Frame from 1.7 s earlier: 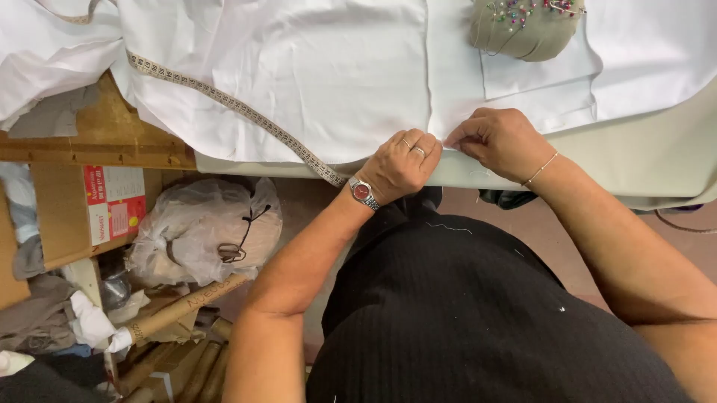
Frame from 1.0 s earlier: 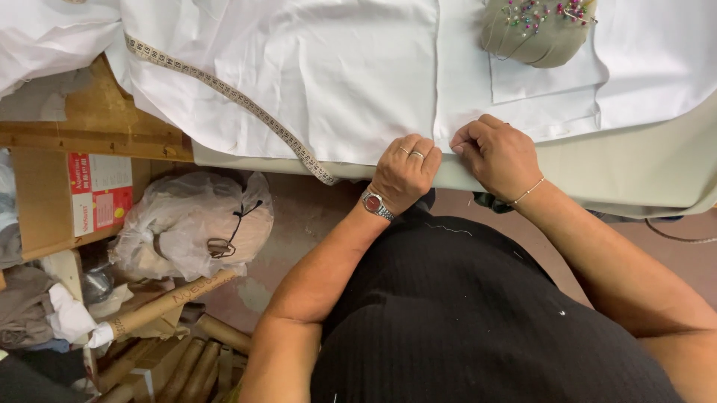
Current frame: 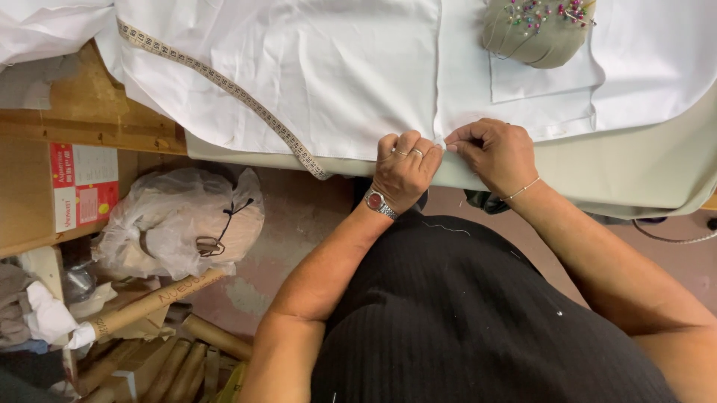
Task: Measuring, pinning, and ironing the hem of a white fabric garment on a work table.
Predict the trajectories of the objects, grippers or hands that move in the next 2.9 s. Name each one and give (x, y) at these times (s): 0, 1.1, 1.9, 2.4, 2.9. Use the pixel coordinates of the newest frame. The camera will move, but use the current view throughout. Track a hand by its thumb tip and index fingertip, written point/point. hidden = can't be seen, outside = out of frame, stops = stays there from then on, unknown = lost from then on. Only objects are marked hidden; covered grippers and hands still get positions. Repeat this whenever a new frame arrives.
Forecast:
white fabric garment: (358, 50) outside outside outside outside
green pincushion with pins: (538, 28) (538, 28) outside outside outside
left hand: (438, 145)/(435, 152) (351, 144)/(343, 109) (523, 21)/outside outside outside
right hand: (452, 144)/(456, 142) outside unknown

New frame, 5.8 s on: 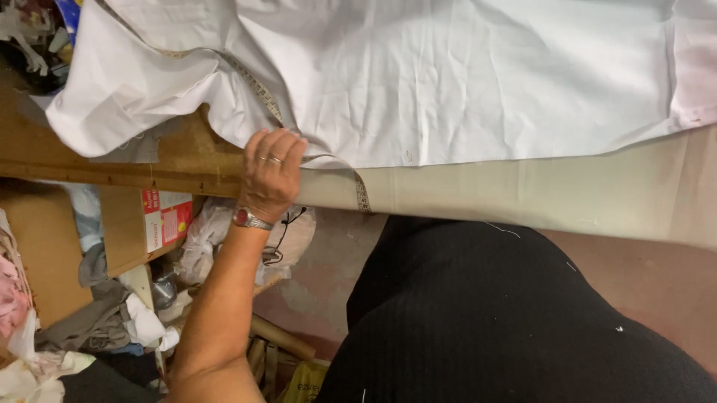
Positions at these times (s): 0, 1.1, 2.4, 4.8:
white fabric garment: (392, 67) (372, 60) (385, 60) (385, 60)
beige measuring tape: (258, 90) (227, 88) (236, 96) (265, 180)
left hand: (304, 147)/(307, 141) (271, 172)/(286, 152) (274, 170)/(288, 150) (131, 95)/(130, 86)
right hand: (660, 89)/(651, 60) (376, 149)/(373, 127) (355, 309)/(376, 292) (614, 283)/(604, 268)

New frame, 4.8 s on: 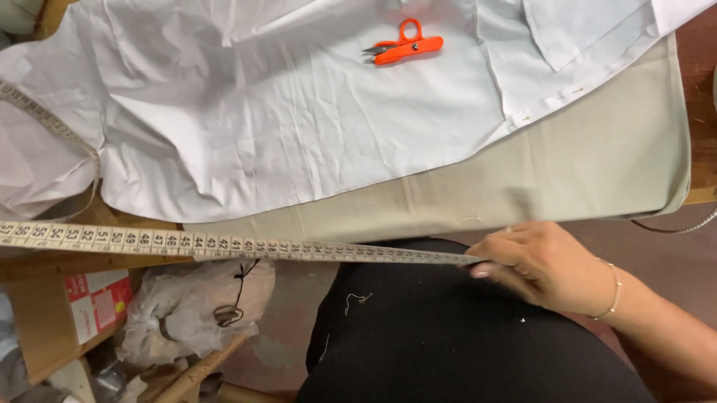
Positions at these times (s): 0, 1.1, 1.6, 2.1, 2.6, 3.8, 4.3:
white fabric garment: (280, 95) (275, 83) (281, 72) (281, 72) (282, 73) (283, 67) (288, 68)
beige measuring tape: (168, 243) (174, 204) (174, 204) (174, 204) (174, 204) (174, 204) (203, 207)
left hand: (20, 184)/(17, 175) (397, 165)/(404, 160) (411, 145)/(395, 154) (440, 137)/(423, 147) (445, 132)/(412, 144) (435, 149)/(471, 136) (435, 145)/(472, 138)
right hand: (477, 275)/(471, 262) (510, 128)/(507, 114) (506, 124)/(509, 112) (511, 119)/(512, 119) (510, 111)/(517, 111) (483, 193)/(497, 154) (448, 240)/(450, 212)

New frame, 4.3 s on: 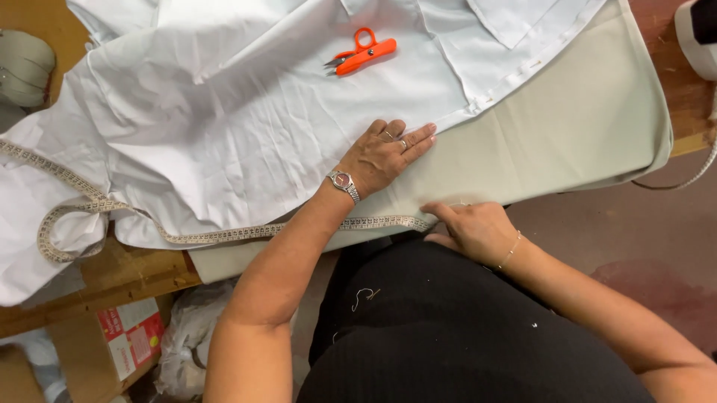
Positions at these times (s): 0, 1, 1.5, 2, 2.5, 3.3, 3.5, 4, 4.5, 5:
beige measuring tape: (202, 237) (147, 220) (152, 225) (157, 224) (158, 224) (156, 219) stops
left hand: (401, 147)/(433, 134) (402, 149)/(431, 136) (406, 148)/(428, 136) (403, 144)/(425, 134) (402, 145)/(425, 132) (401, 139)/(415, 135) (400, 138)/(413, 135) (403, 140)/(421, 130) (400, 133)/(413, 139) (420, 127)/(446, 115)
right hand: (428, 235)/(426, 208) (448, 181)/(446, 154) (463, 176)/(455, 151) (440, 159)/(453, 139) (441, 166)/(447, 146) (451, 141)/(445, 137) (447, 144)/(443, 138) (442, 146)/(439, 136) (488, 109)/(491, 107) (554, 69)/(516, 50)

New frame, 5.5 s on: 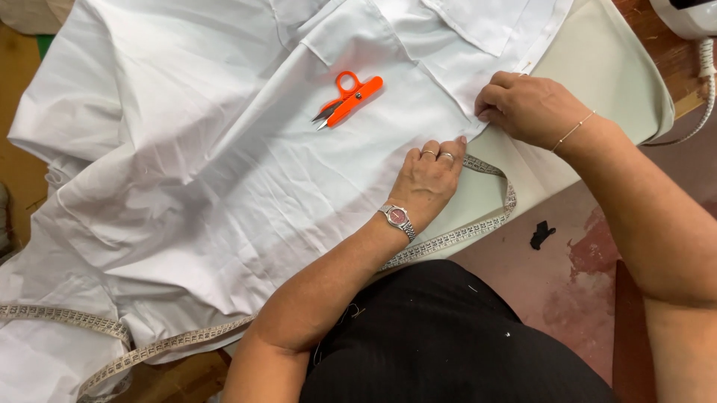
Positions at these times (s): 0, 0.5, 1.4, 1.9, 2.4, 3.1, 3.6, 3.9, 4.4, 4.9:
white fabric garment: (252, 174) (253, 175) (255, 171) (251, 180) (249, 174) (253, 181) (253, 214) (252, 209) (264, 177) (262, 175)
beige measuring tape: (190, 337) (190, 337) (190, 337) (189, 340) (188, 344) (189, 345) (225, 340) (246, 338) (278, 334) (221, 368)
left hand: (443, 159)/(462, 136) (439, 160)/(460, 137) (447, 159)/(469, 131) (421, 190)/(434, 179) (381, 218)/(403, 197) (349, 235)/(355, 233) (238, 326)/(240, 321) (228, 326)/(226, 329) (240, 317)/(219, 340) (389, 244)/(385, 225)
right hand: (486, 113)/(485, 114) (480, 116)/(487, 111) (496, 127)/(489, 122) (480, 169)/(480, 158) (505, 129)/(504, 122) (501, 134)/(499, 127) unknown

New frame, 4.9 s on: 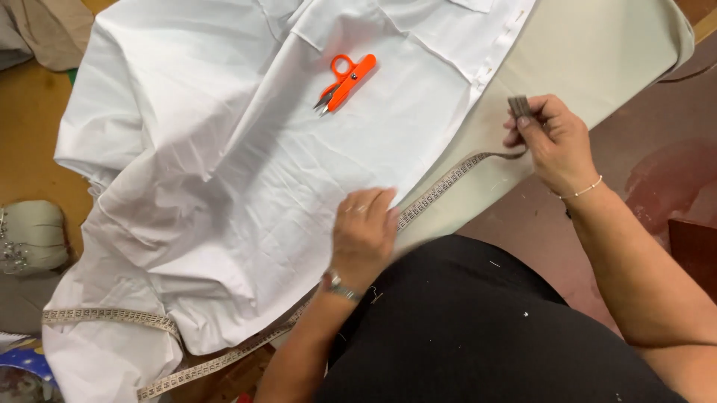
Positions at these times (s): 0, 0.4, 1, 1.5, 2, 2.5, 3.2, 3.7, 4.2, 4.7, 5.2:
beige measuring tape: (252, 344) (241, 347) (241, 342) (238, 344) (237, 341) (232, 346) (235, 345) (232, 350) stops
left hand: (395, 209)/(389, 191) (437, 156)/(425, 152) (430, 134)/(415, 155) (401, 149)/(418, 146) (417, 144)/(439, 128) (415, 143)/(436, 129) (409, 153)/(425, 139) (412, 150)/(423, 139) (419, 150)/(428, 141) (419, 148)/(434, 136) (427, 149)/(441, 138)
right hand: (526, 117)/(517, 114) (490, 104)/(494, 100) (501, 110)/(501, 112) (493, 121)/(489, 125) (542, 93)/(533, 97) (480, 119)/(481, 112) (464, 128)/(461, 120) (445, 142)/(449, 137) (449, 148)/(447, 138) (449, 148)/(448, 138) (463, 134)/(461, 108)

